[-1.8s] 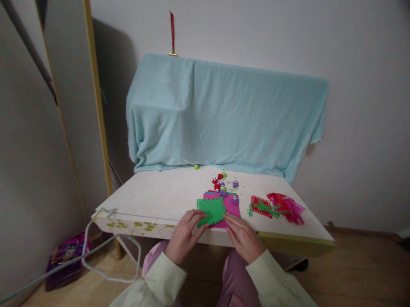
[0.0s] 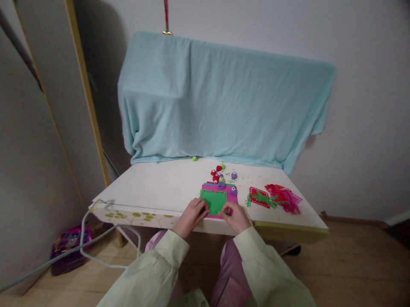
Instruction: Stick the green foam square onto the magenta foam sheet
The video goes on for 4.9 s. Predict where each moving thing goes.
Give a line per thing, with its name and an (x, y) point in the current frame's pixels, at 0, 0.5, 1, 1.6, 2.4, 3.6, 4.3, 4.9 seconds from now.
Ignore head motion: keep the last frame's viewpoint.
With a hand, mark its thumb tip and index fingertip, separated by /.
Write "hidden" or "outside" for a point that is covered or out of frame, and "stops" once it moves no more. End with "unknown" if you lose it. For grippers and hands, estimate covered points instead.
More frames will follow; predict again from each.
left hand: (210, 211)/(208, 212) (201, 214)/(208, 213) (194, 230)/(210, 216) (188, 232)/(202, 214) (197, 234)/(210, 215) (183, 228)/(203, 215) (204, 229)/(215, 212) (186, 228)/(206, 214)
right hand: (221, 213)/(223, 214) (222, 213)/(223, 215) (222, 216)/(217, 208) (231, 226)/(226, 212) (224, 230)/(215, 216) (232, 222)/(225, 212) (222, 227)/(215, 211) (233, 221)/(226, 213)

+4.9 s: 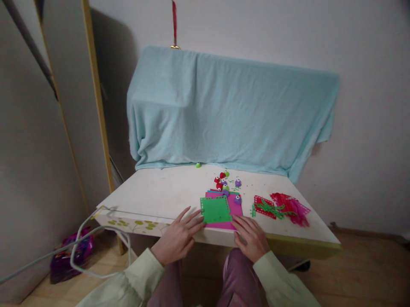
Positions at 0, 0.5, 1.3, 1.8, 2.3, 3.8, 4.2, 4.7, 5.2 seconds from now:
green foam square: (216, 210) (216, 212) (222, 209) (223, 210) (222, 210) (223, 214) (222, 214) (228, 208) (225, 211)
left hand: (189, 239)/(210, 224) (189, 229)/(198, 226) (205, 212)/(209, 210) (207, 213)/(211, 209) (208, 214)/(210, 208) (215, 218)/(216, 209) (228, 234)/(232, 228) (216, 222)/(223, 218) (221, 226)/(220, 221)
right hand: (237, 233)/(230, 223) (236, 226)/(232, 216) (212, 219)/(210, 218) (206, 218)/(206, 218) (211, 230)/(212, 228) (288, 225)/(287, 222) (274, 212)/(275, 200) (240, 226)/(235, 216) (235, 225)/(232, 225)

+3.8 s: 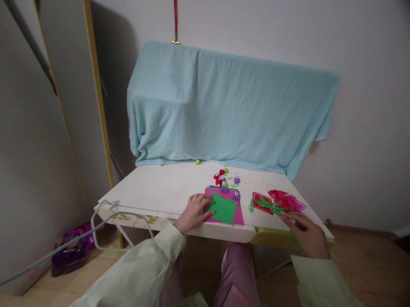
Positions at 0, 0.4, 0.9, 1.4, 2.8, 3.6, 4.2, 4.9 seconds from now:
left hand: (215, 212)/(215, 204) (228, 227)/(231, 222) (216, 216)/(222, 212) (220, 220)/(220, 216) (222, 218)/(225, 211) (216, 224)/(229, 220) (202, 228)/(222, 220) (228, 233)/(232, 219)
right hand: (285, 219)/(284, 216) (272, 207)/(273, 196) (239, 220)/(234, 211) (234, 219)/(231, 220) (228, 215)/(231, 215) (235, 228)/(226, 216) (242, 225)/(236, 217) (240, 224)/(235, 213)

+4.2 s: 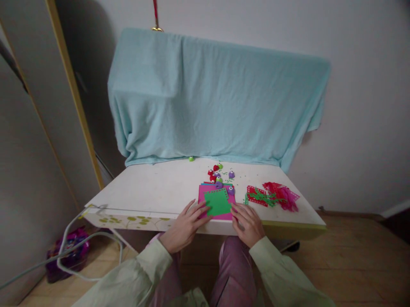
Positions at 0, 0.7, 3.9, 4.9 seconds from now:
left hand: (195, 226)/(215, 216) (222, 229)/(226, 215) (204, 211)/(207, 210) (206, 214)/(208, 204)
right hand: (236, 219)/(230, 212) (234, 219)/(228, 209) (250, 235)/(240, 209) (208, 217)/(208, 215)

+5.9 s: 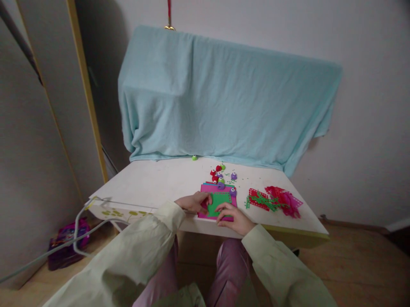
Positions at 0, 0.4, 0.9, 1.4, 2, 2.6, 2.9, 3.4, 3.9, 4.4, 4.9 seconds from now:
green foam square: (220, 204) (221, 204) (221, 203) (221, 202) (221, 203) (222, 205) (222, 203) (221, 205) (221, 206) (218, 206) (220, 224)
perforated green foam strip: hidden hidden hidden hidden hidden (235, 213) (244, 220) (260, 201) hidden hidden hidden
left hand: (207, 215)/(211, 206) (211, 218)/(211, 205) (214, 215)/(211, 205) (213, 214)/(211, 205) (213, 215)/(211, 206) (219, 214)/(212, 205) (219, 214)/(212, 205) (221, 219)/(212, 206) (215, 216)/(211, 206) (211, 206)/(211, 207) (213, 208)/(215, 204)
right hand: (218, 224)/(218, 223) (238, 199)/(237, 199) (219, 216)/(217, 211) (217, 216)/(217, 215) (222, 220)/(222, 218) (235, 221)/(234, 222) (251, 224)/(252, 227) (262, 206)/(261, 193) (232, 220)/(229, 206) (225, 211)/(222, 211) (231, 211)/(230, 209)

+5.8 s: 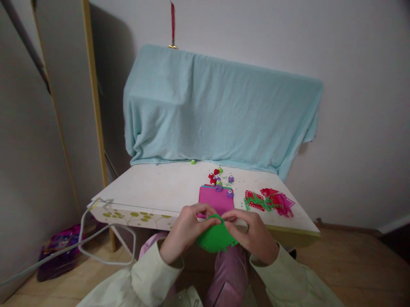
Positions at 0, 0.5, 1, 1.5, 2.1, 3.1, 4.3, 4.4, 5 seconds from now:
green foam square: (218, 235) (217, 239) (219, 245) (215, 258) (219, 241) (220, 241) (223, 216) (221, 205) (217, 202)
left hand: (220, 220)/(216, 218) (219, 222)/(217, 220) (221, 224)/(218, 224) (218, 229)/(212, 228) (218, 224)/(219, 227) (220, 231)/(220, 233) (211, 203)/(211, 201) (209, 199)/(209, 197) (217, 219)/(217, 208)
right hand: (227, 222)/(221, 220) (228, 224)/(223, 224) (230, 224)/(226, 225) (272, 194)/(273, 198) (228, 226)/(223, 226) (230, 233)/(227, 235) (238, 219)/(232, 199) (233, 216)/(232, 205) (225, 212)/(221, 212)

